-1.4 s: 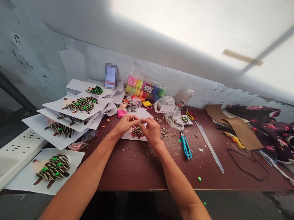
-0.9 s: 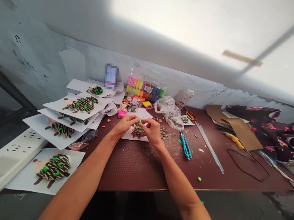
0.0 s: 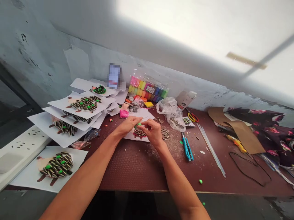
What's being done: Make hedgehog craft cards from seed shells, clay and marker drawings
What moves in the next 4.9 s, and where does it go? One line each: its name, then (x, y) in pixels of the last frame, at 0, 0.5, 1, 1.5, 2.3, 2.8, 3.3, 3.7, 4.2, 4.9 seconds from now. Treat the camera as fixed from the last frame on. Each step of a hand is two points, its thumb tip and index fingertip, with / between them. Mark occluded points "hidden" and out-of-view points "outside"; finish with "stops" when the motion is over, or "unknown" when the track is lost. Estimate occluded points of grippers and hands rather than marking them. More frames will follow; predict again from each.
green clay lump: (139, 124) (141, 124) (139, 125) (142, 122) (143, 123) (143, 125) (143, 123) (142, 123) (141, 122) (134, 119)
left hand: (146, 117)/(140, 126) (144, 119)/(138, 124) (144, 118)/(136, 124) (145, 118)/(140, 121) (145, 121)/(141, 124) (146, 121)/(140, 127) (146, 122)/(141, 124) (145, 120)/(141, 122) (144, 118)/(138, 118) (138, 115)/(133, 116)
right hand: (138, 124)/(140, 126) (139, 124)/(140, 125) (138, 124)/(139, 126) (141, 123)/(142, 126) (142, 124)/(143, 128) (142, 126)/(142, 128) (144, 124)/(142, 126) (142, 124)/(141, 124) (142, 125)/(141, 120) (143, 124)/(144, 127)

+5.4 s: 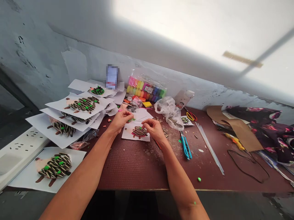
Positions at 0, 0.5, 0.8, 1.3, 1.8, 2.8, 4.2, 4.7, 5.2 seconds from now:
green clay lump: (133, 119) (131, 117) (132, 118) (131, 118) (130, 118) (129, 119) (129, 118) (130, 118) (140, 125)
left hand: (136, 115)/(131, 116) (135, 114)/(130, 115) (135, 115)/(130, 115) (136, 115)/(130, 115) (133, 115)/(127, 115) (133, 115)/(128, 115) (133, 114)/(128, 114) (133, 114)/(128, 114) (142, 122)/(139, 121)
right hand: (143, 124)/(141, 125) (142, 120)/(145, 128) (144, 120)/(141, 122) (141, 123)/(141, 123) (140, 123)/(142, 124) (141, 124)/(142, 126) (139, 131)/(137, 132) (140, 131)/(138, 131) (140, 124)/(140, 125)

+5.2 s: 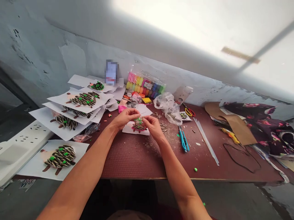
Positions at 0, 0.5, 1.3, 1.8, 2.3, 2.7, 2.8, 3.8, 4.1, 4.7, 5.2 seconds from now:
left hand: (142, 116)/(139, 116) (143, 116)/(139, 116) (145, 120)/(141, 118) (142, 116)/(140, 112) (140, 120)/(143, 112) (141, 117)/(144, 114) (142, 115)/(144, 113) (144, 115)/(144, 111) (143, 113)/(142, 110) (145, 113)/(141, 111) (144, 113)/(142, 113)
right hand: (140, 118)/(140, 120) (141, 118)/(144, 120) (145, 117)/(148, 118) (143, 116)/(146, 119) (143, 118)/(146, 119) (144, 117)/(146, 119) (144, 117)/(146, 119) (143, 117)/(144, 118) (143, 117)/(146, 118) (143, 119)/(142, 119) (145, 118)/(144, 120)

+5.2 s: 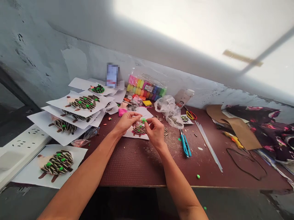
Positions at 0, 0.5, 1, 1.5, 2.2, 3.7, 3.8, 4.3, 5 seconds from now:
green clay lump: (143, 120) (145, 120) (144, 121) (142, 119) (135, 112) stops
left hand: (145, 116)/(142, 117) (145, 120)/(143, 119) (144, 120)/(143, 119) (142, 120)/(143, 117) (135, 112)/(136, 110) stops
right hand: (145, 121)/(144, 124) (145, 121)/(144, 118) (144, 122)/(141, 120) (153, 115)/(152, 119) (146, 119)/(145, 118) (147, 126)/(147, 129) (148, 128)/(144, 128) (147, 128)/(145, 128) (145, 128)/(143, 129)

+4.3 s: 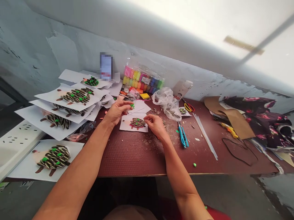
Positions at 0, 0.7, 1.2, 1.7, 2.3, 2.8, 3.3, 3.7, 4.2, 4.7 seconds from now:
green clay lump: (132, 106) (132, 106) (132, 105) (132, 105) (133, 105) (142, 116) (142, 116) (142, 116) (139, 113) (128, 102)
left hand: (132, 107)/(133, 104) (132, 106)/(133, 104) (132, 106)/(133, 104) (132, 106)/(133, 103) (132, 106)/(133, 103) (143, 117)/(143, 115) (144, 117)/(143, 115) (143, 116)/(141, 117) (138, 113)/(138, 112) (125, 102)/(127, 100)
right hand: (145, 121)/(143, 121) (143, 121)/(141, 122) (143, 121)/(141, 122) (145, 123)/(142, 122) (144, 119)/(144, 120) (142, 116)/(142, 116) (142, 117)/(141, 116) (143, 117)/(141, 117) (153, 114)/(150, 112) (144, 114)/(145, 118)

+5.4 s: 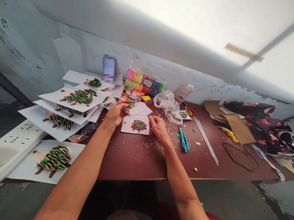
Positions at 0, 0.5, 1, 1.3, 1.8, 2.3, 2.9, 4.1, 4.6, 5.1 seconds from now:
green clay lump: (131, 105) (131, 105) (132, 105) (132, 106) (132, 105) (132, 105) (132, 105) (142, 118) (142, 120) (151, 114)
left hand: (130, 106)/(131, 102) (129, 105)/(131, 102) (129, 106)/(131, 102) (129, 106)/(131, 103) (129, 105)/(131, 102) (130, 105)/(131, 102) (129, 105)/(131, 102) (144, 119)/(142, 116) stops
right hand: (149, 117)/(149, 125) (146, 122)/(145, 122) (148, 122)/(145, 121) (147, 123)/(144, 122) (146, 124)/(144, 124) (145, 125)/(142, 124) (146, 125)/(142, 123) (140, 120)/(140, 117) (141, 120)/(140, 121) (149, 115)/(148, 117)

